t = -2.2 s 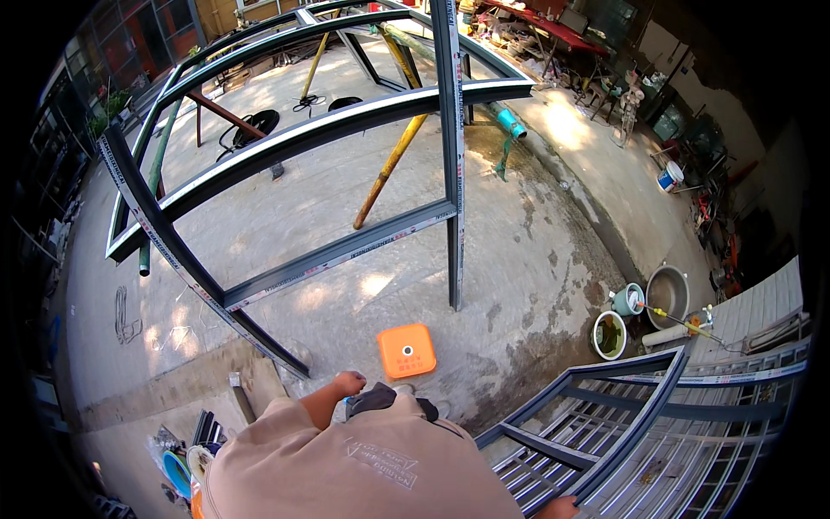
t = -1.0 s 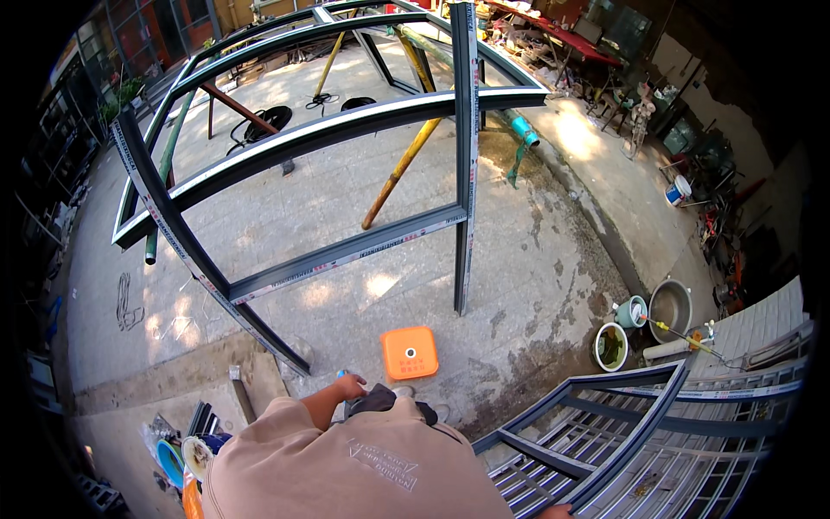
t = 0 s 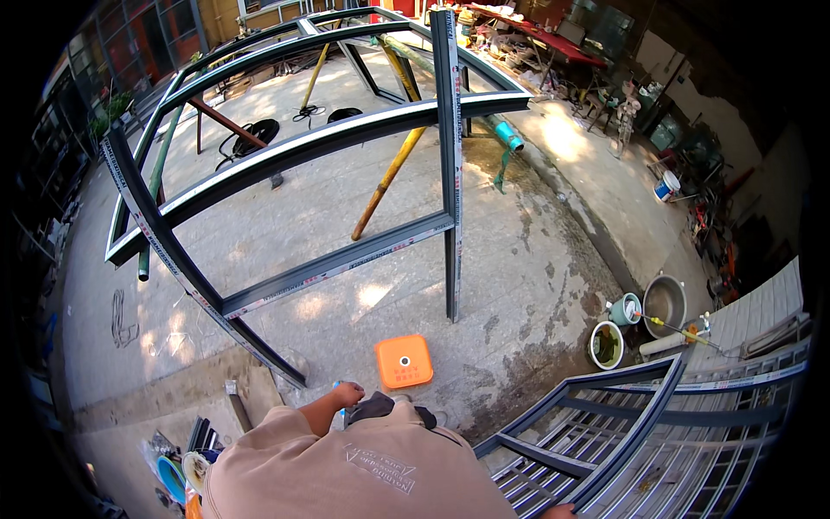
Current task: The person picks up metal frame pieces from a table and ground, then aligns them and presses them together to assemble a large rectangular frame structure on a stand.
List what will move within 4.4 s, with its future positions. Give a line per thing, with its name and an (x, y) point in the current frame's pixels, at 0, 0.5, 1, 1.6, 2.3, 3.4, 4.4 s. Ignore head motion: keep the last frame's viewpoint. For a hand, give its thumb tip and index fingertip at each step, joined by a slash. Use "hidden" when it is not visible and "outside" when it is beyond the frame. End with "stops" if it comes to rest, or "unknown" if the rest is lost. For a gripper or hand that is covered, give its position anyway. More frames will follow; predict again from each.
rectangular window frame with crossbar: (546, 455) (548, 455) (542, 460) (552, 461) (557, 471) stops
left hand: (364, 396)/(362, 395) (363, 394)/(362, 394) (360, 391)/(361, 390) (357, 376)/(357, 374) (370, 371)/(369, 369) (375, 383)/(374, 380) (332, 404)/(333, 404)
right hand: (572, 506)/(567, 512) (570, 514)/(569, 517) (568, 510)/outside (563, 512)/outside outside outside (523, 463)/(520, 466)

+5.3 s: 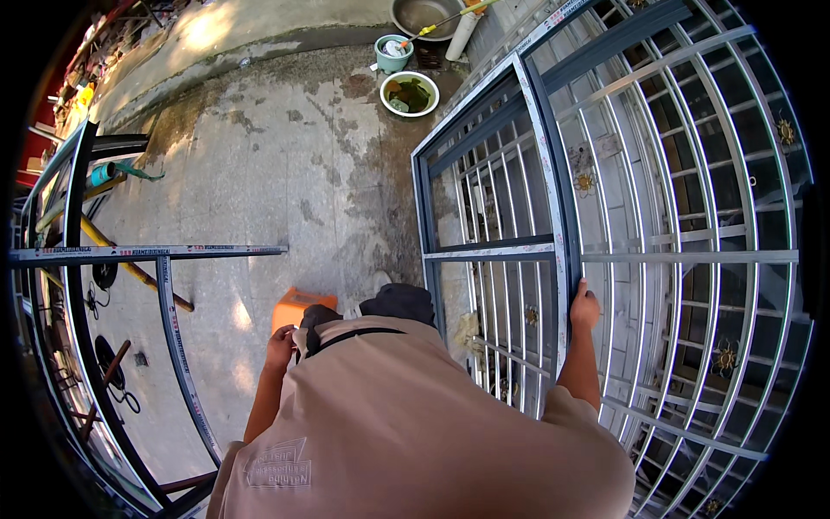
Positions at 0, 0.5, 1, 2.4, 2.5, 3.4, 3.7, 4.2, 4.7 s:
rectangular window frame with crossbar: (493, 250) (459, 258) (443, 261) (346, 144) (335, 131) (215, 80) (198, 81) (188, 79) (184, 74)
left hand: (292, 332)/(293, 327) (289, 317)/(290, 314) (272, 300)/(274, 301) (242, 238)/(245, 241) (229, 227)/(232, 229) (237, 241)/(244, 244) (222, 232)/(227, 233) (226, 196)/(231, 200) (229, 184)/(233, 190)
right hand: (582, 280)/(580, 296) (524, 300)/(522, 310) (496, 310)/(499, 328) (386, 121)/(416, 152) (372, 101)/(403, 128) (229, 40)/(247, 51) (206, 40)/(225, 46) (195, 35)/(213, 39) (190, 29)/(208, 33)

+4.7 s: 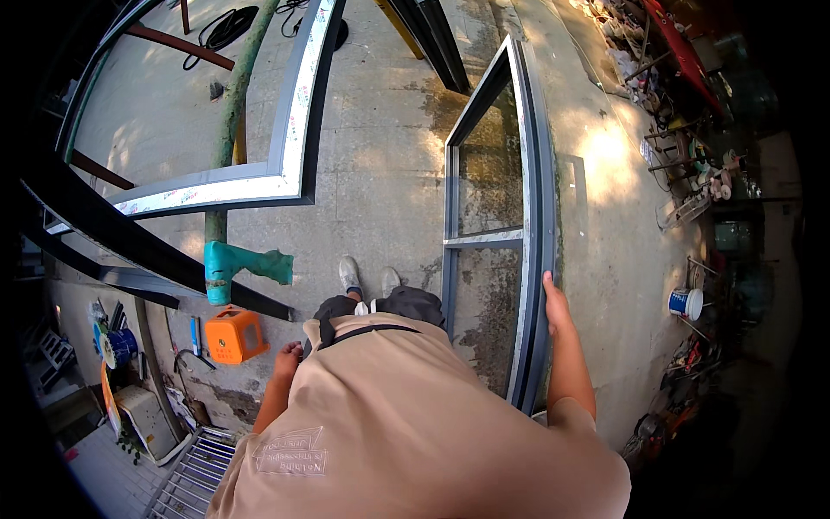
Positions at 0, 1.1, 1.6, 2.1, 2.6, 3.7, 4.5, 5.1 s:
H-shaped dark metal frame piece: (145, 282) (145, 282) (145, 282) (145, 282) (145, 282) (139, 280) (141, 348) (138, 373)
rectangular window frame with crossbar: (485, 239) (498, 247) (499, 243) (497, 241) (499, 243) (497, 244) outside outside
left hand: (298, 344)/(299, 340) (300, 327)/(302, 323) (304, 340)/(304, 336) (308, 354)/(309, 351) (227, 316)/(226, 310) (137, 241)/(136, 245) (121, 408)/(127, 411) (143, 467)/(144, 459)
right hand: (548, 272)/(539, 284) (564, 277)/(557, 287) (572, 233)/(565, 239) (573, 215)/(570, 222) (578, 193)/(572, 207) (576, 222)/(600, 226) (118, 196)/(118, 162) (98, 281)/(99, 276)

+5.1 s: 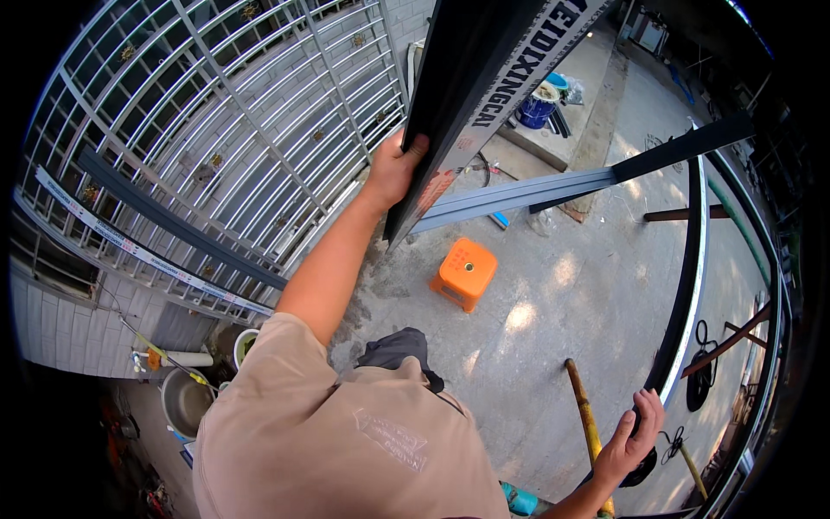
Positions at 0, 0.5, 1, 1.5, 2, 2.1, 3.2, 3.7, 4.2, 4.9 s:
H-shaped dark metal frame piece: (519, 195) (476, 167) (456, 163) (463, 191) (458, 177) (456, 176) (301, 167) (296, 162) (257, 101) (299, 112)
left hand: (424, 137)/(432, 140) (368, 110)/(375, 110) (350, 103)/(363, 112) (347, 112)/(350, 103) (288, 140)/(299, 139) (282, 141)/(294, 139) (144, 194)/(150, 188) (150, 201)/(154, 195) (151, 215)/(154, 220) (190, 211)/(178, 220)
right hand: (634, 411)/(638, 399) (559, 247)/(559, 244) (515, 183)/(516, 189) (514, 164)/(502, 175) (490, 162)/(483, 169) (488, 160)/(481, 167) (323, 146)/(327, 152) (315, 152)/(319, 158) (311, 154)/(319, 160) (432, 257)/(443, 261)

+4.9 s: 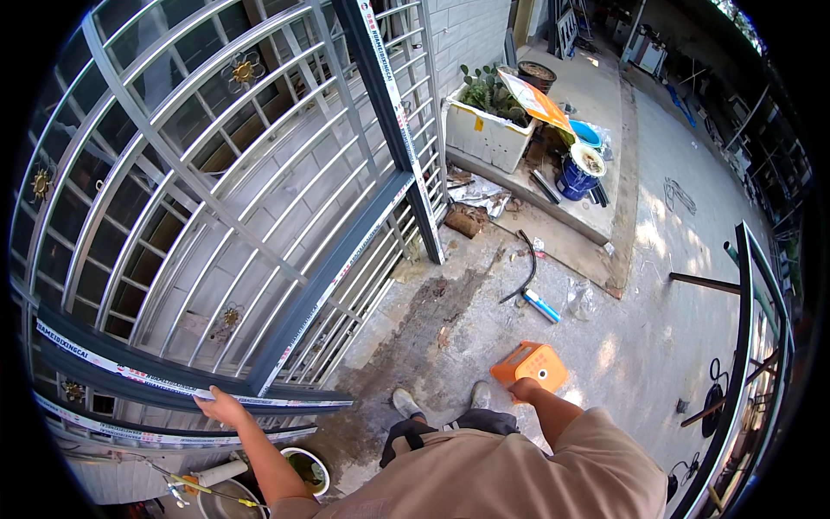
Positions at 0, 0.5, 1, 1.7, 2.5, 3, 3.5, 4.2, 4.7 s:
left hand: (209, 389)/(195, 396) (494, 317)/(496, 286) outside unknown
right hand: (505, 394)/(513, 392) (536, 394)/(538, 396) (500, 477)/(495, 485) (487, 494)/(478, 496) (455, 516)/(446, 517) (466, 511)/(457, 508) (456, 512)/(450, 507) (418, 515)/(414, 512) outside

